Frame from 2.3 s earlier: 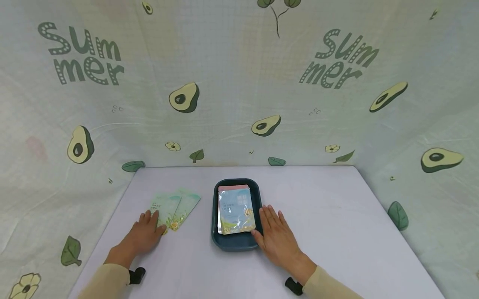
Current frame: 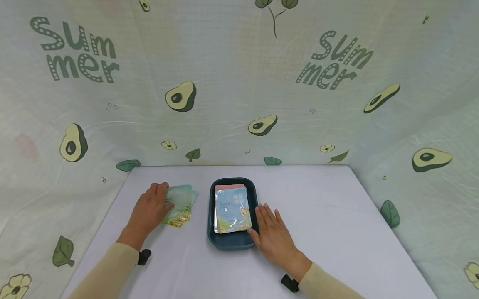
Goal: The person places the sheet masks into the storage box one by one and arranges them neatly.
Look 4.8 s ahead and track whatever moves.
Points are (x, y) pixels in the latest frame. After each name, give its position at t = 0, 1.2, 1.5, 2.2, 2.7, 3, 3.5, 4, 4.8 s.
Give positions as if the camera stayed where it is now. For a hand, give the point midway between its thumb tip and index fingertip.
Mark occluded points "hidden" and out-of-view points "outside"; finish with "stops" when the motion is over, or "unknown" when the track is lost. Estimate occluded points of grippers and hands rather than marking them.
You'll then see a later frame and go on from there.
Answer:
green sheet mask packet: (177, 203) (180, 212) (181, 205) (206, 200) (230, 204) (229, 204) (230, 208) stops
green sheet mask packet: (175, 206) (175, 206) (175, 206) (175, 206) (175, 206) (175, 206) (175, 206) (177, 207) (179, 217)
left hand: (167, 198) (168, 206) (169, 200) (195, 192) (220, 195) (220, 195) (202, 186) (167, 201) (170, 226)

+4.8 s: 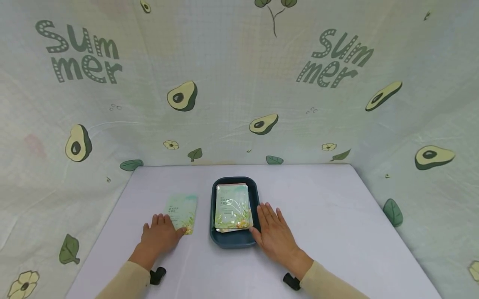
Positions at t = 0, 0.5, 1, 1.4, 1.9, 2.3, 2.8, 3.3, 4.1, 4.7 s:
green sheet mask packet: (181, 214) (179, 215) (180, 214) (180, 211) (181, 205) (183, 206) (180, 208) (182, 208) (213, 201) (231, 203)
left hand: (173, 225) (176, 211) (176, 212) (176, 207) (179, 197) (181, 201) (177, 206) (175, 204) (204, 197) (222, 198)

